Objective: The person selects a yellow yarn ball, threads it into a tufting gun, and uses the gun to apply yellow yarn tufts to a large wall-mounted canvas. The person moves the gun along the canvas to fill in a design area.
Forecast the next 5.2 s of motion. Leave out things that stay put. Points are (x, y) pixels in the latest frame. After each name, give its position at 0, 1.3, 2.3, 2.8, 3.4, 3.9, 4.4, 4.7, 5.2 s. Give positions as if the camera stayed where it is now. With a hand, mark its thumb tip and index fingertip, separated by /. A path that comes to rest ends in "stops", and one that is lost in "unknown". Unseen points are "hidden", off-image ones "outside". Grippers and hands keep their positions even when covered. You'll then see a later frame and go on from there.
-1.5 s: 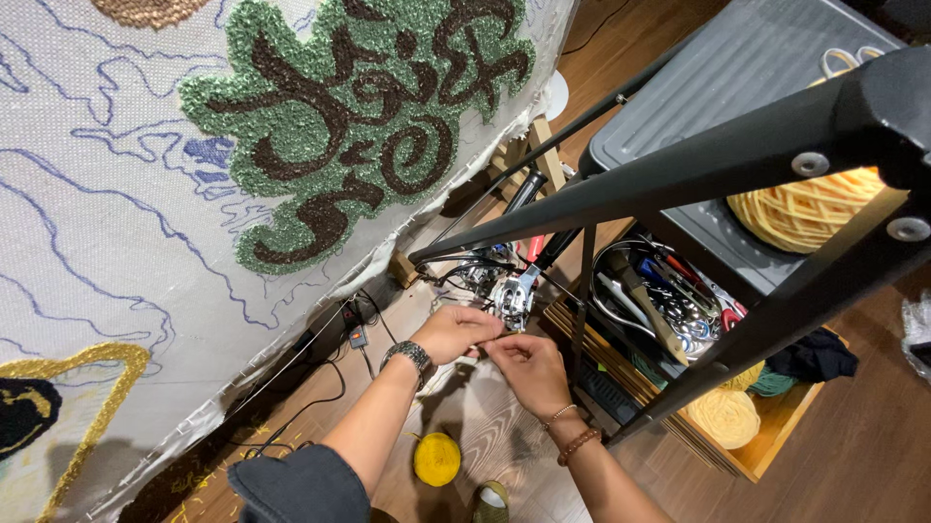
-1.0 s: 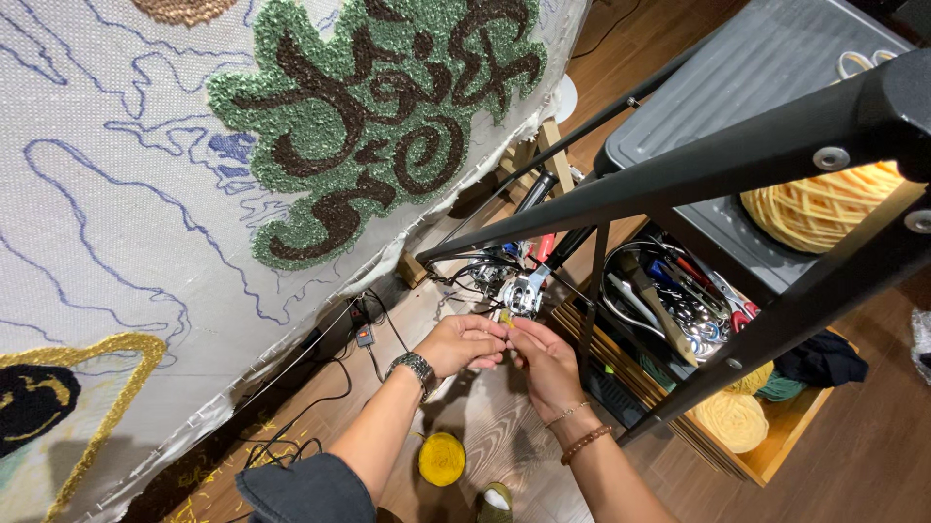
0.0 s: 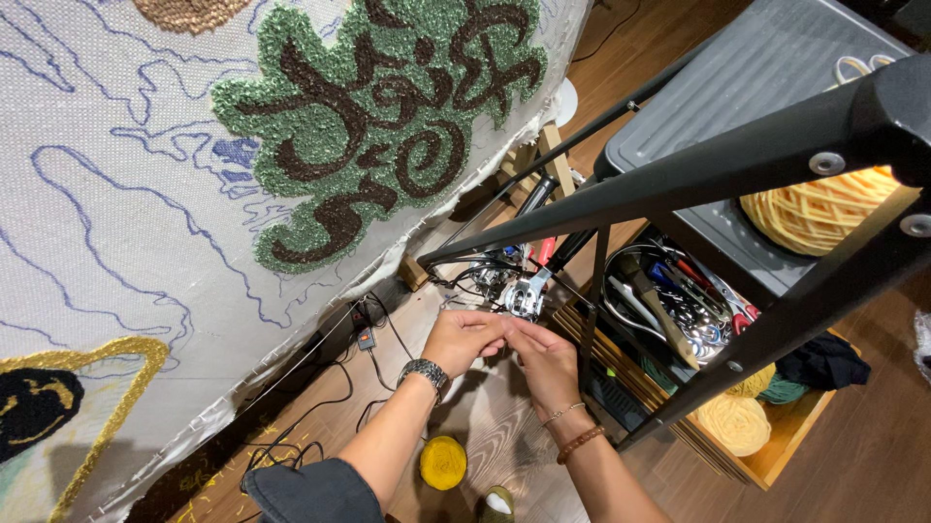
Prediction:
yarn threader with red and white tassel: hidden (517, 319) (533, 279) (519, 281) (499, 288) (405, 278) (234, 223) (164, 259) (216, 267)
yellow yarn strand: (508, 325) (511, 308) (511, 301) (497, 296) (483, 308) hidden hidden hidden hidden
left hand: (502, 324)/(507, 324) (510, 323)/(508, 317) (510, 313)/(508, 289) (520, 309)/(518, 299) (493, 310)/(490, 286) (386, 253)/(395, 234) (225, 247)/(213, 207) (169, 310)/(155, 288) (279, 309)/(281, 297)
right hand: (509, 329)/(506, 320) (525, 310)/(521, 300) (543, 256)/(546, 248) (539, 265)/(536, 262) (524, 283)/(515, 281) (417, 272)/(408, 294) (212, 175)/(218, 164) (133, 140)/(143, 127) (484, 281)/(497, 276)

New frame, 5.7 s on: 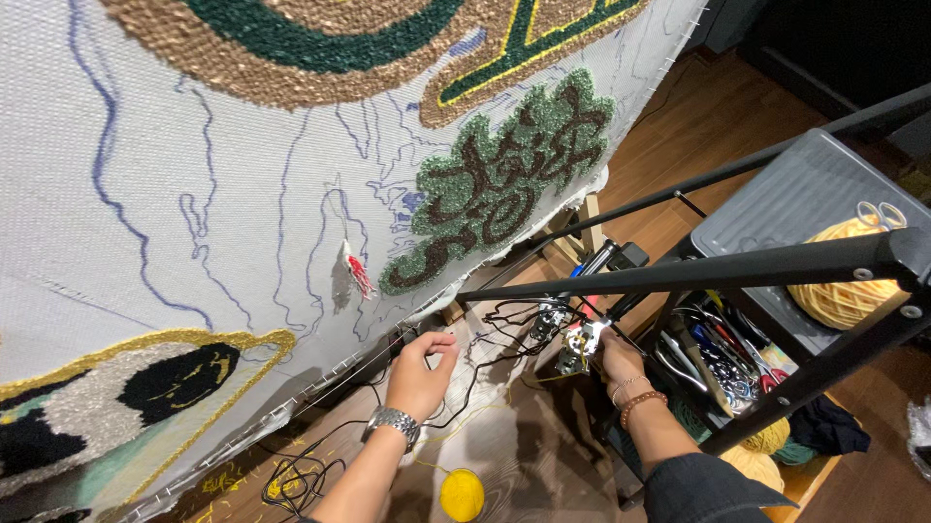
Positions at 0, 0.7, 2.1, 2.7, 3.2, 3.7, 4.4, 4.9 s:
tufting gun with red handle: (583, 341) (578, 379) outside outside outside outside outside outside
yellow yarn strand: (545, 378) (545, 378) (467, 400) (462, 459) (246, 392) (255, 368) outside outside
left hand: (455, 349)/(451, 341) (466, 378)/(463, 371) (305, 437)/(299, 432) (295, 468)/(295, 476) (316, 478)/(313, 454) (309, 477)/(321, 472) (186, 496)/(220, 481) outside
right hand: (606, 330)/(599, 331) (608, 351)/(598, 361) (543, 463)/(506, 473) (592, 462)/(594, 487) (555, 485)/(504, 478) outside outside outside/(268, 506)

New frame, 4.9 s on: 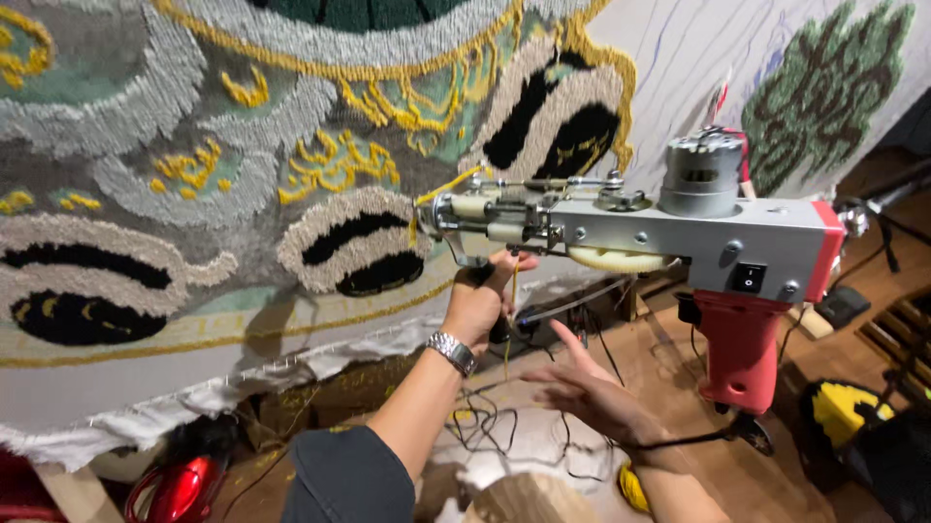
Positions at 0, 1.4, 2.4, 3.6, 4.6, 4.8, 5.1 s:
tufting gun with red handle: (647, 232) (709, 112) (758, 155) (501, 212) (577, 243) (595, 260) (622, 253)
yellow yarn strand: (511, 312) (518, 303) (568, 242) (692, 306) (586, 360) (588, 376) (601, 358)
left hand: (513, 257)/(528, 261) (540, 149)/(551, 153) (526, 96)/(534, 103) (414, 219)/(417, 234) (492, 258)/(485, 274) (510, 262)/(500, 276) (527, 254)/(523, 264)
right hand: (554, 365)/(553, 325) (654, 334)/(627, 309) (629, 276)/(617, 291) (786, 302)/(783, 301) (785, 282)/(766, 300) (787, 298)/(770, 315) (800, 288)/(783, 307)

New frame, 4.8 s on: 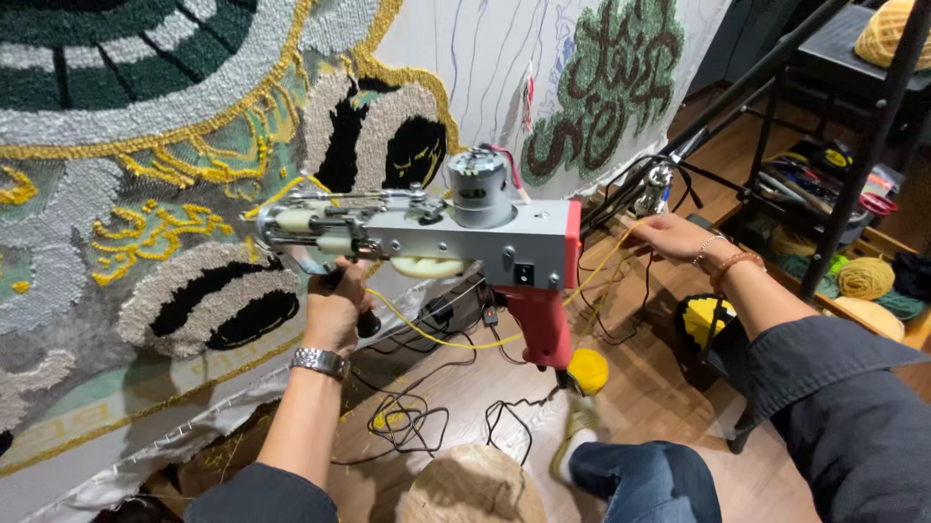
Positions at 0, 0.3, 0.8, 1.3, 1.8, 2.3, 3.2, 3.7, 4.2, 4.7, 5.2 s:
tufting gun with red handle: (444, 235) (470, 221) (513, 201) (542, 198) (512, 197) (475, 208) (487, 193) (487, 190) (509, 180) (509, 171) (499, 166)
yellow yarn strand: (473, 344) (483, 323) (448, 311) (429, 333) (437, 308) (409, 303) (401, 298) (395, 297) (415, 282) (417, 277) (415, 274)
left hand: (362, 259)/(354, 276) (380, 246)/(378, 256) (421, 223)/(424, 224) (443, 240)/(459, 229) (434, 230)/(431, 241) (398, 232)/(407, 239) (397, 220)/(395, 226) (396, 218)/(395, 224) (411, 203)/(413, 208) (411, 195)/(413, 201) (411, 189)/(412, 198)
right hand: (631, 223)/(625, 240) (641, 211)/(635, 230) (617, 252)/(579, 235) (605, 224)/(594, 236) (580, 222)/(567, 233) (525, 238)/(523, 253) (515, 240)/(520, 247) (512, 239)/(518, 249) (527, 227)/(532, 238) (529, 216)/(534, 227) (518, 206)/(521, 221)

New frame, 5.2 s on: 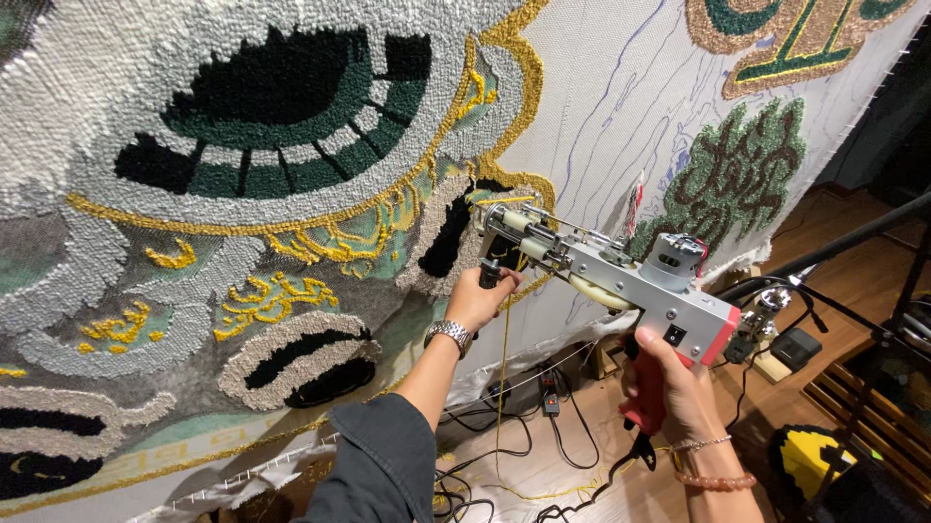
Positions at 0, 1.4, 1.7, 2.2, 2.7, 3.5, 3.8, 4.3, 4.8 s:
tufting gun with red handle: (618, 279) (574, 244) (578, 245) (588, 248) (635, 266) (652, 267) (659, 271) (651, 282) (640, 278)
yellow yarn strand: (503, 363) (499, 330) (508, 331) (504, 328) (530, 340) (533, 341) (544, 335) (539, 337) (531, 337)
left hand: (516, 278)/(515, 285) (496, 237)/(484, 242) (500, 235)/(484, 242) (507, 241)/(491, 240) (544, 266)/(541, 260) (549, 256)/(544, 252) (483, 211)/(475, 209) (470, 193)/(467, 200) (526, 285)/(519, 257)
right hand: (640, 333)/(636, 344) (573, 296)/(582, 320) (577, 295)/(583, 315) (592, 298)/(599, 317) (674, 322)/(663, 334) (687, 329)/(655, 336) (693, 335)/(666, 343) (682, 343)/(650, 342) (674, 340)/(649, 343)

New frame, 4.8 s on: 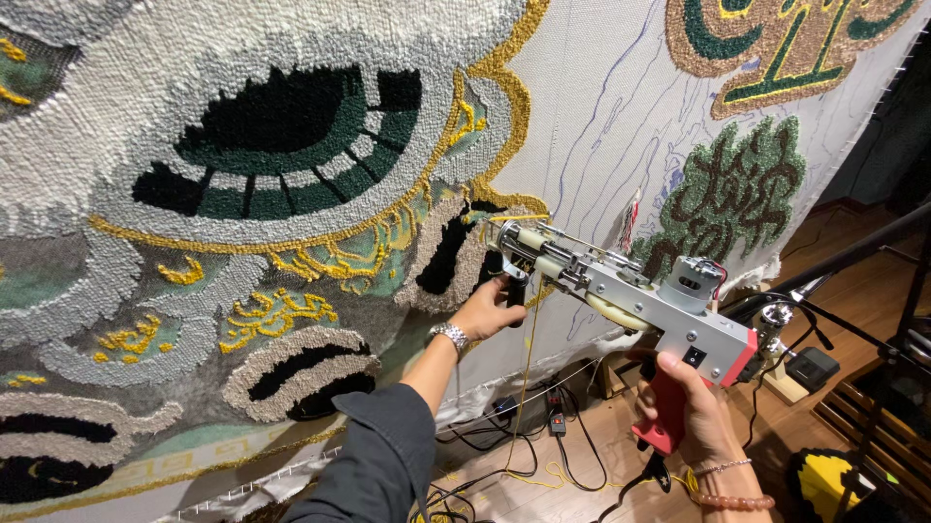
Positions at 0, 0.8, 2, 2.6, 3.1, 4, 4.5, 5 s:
tufting gun with red handle: (633, 298) (619, 293) (619, 292) (618, 289) (615, 279) (572, 256) (564, 252) (566, 251)
yellow yarn strand: (529, 356) (519, 373) (514, 376) (514, 369) (515, 360) (496, 334) stops
left hand: (524, 305)/(517, 277) (532, 299)/(529, 306) (533, 305)/(525, 311) (532, 301)/(529, 304) (527, 293)/(522, 294) (509, 254)/(505, 256) (507, 252)/(501, 257) (508, 253)/(502, 249)
right hand: (665, 359)/(642, 362) (652, 351)/(645, 359) (652, 351)/(646, 362) (652, 344)/(648, 357) (643, 331)/(638, 344) (586, 306)/(598, 277) (582, 305)/(592, 273) (581, 302)/(590, 275)

